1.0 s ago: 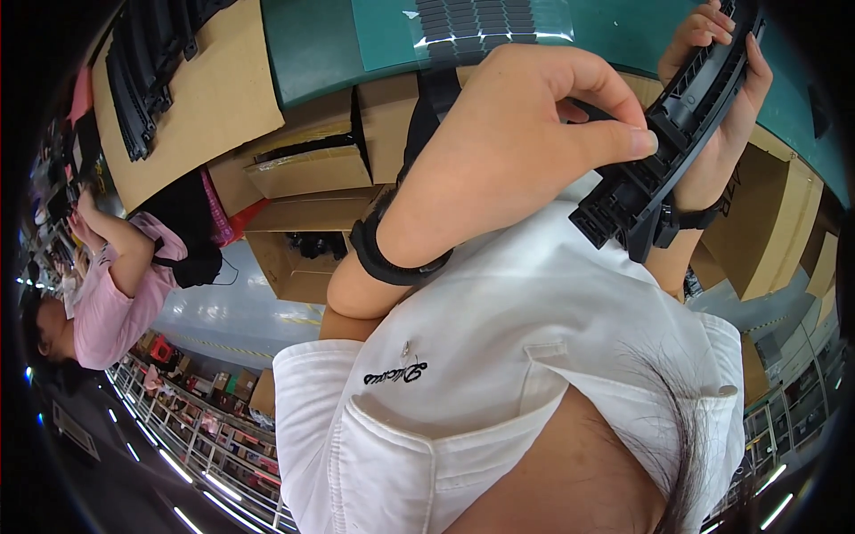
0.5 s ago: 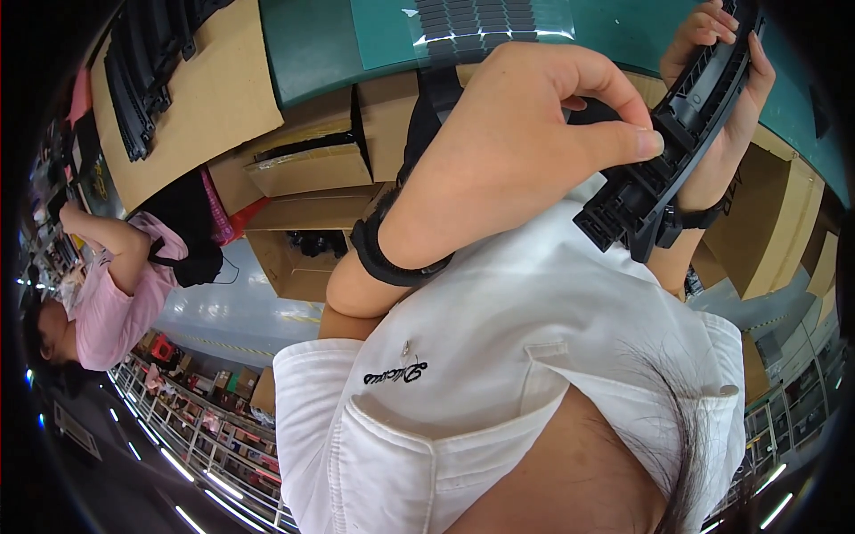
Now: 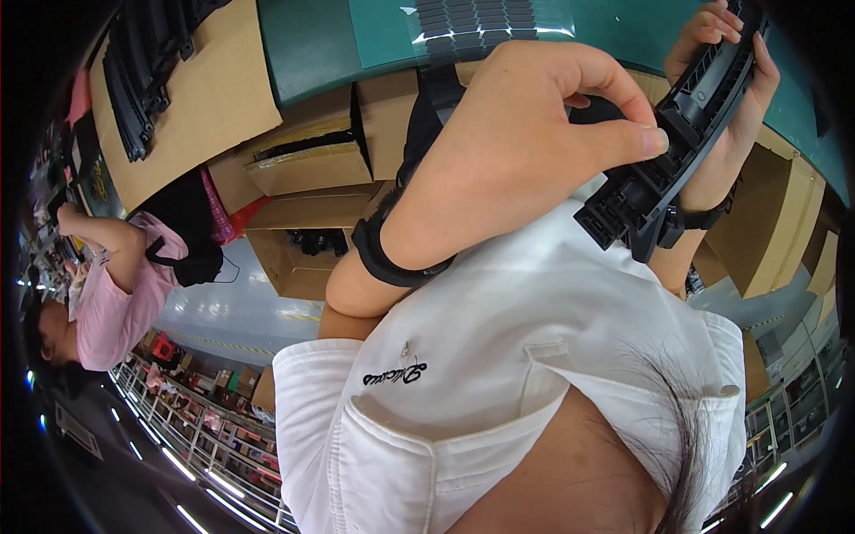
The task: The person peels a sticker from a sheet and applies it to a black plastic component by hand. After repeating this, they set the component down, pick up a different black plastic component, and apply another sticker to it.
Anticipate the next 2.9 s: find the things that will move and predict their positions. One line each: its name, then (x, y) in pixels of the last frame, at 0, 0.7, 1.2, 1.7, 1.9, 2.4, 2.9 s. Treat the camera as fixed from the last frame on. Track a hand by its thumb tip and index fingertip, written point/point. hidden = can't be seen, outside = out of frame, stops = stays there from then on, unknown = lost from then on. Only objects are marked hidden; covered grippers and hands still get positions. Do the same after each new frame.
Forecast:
left hand: (652, 144)/(637, 138) (653, 144)/(635, 131) (654, 141)/(633, 132) (659, 155)/(629, 125) (673, 156)/(631, 101) (661, 183)/(614, 112) (665, 168)/(637, 117)

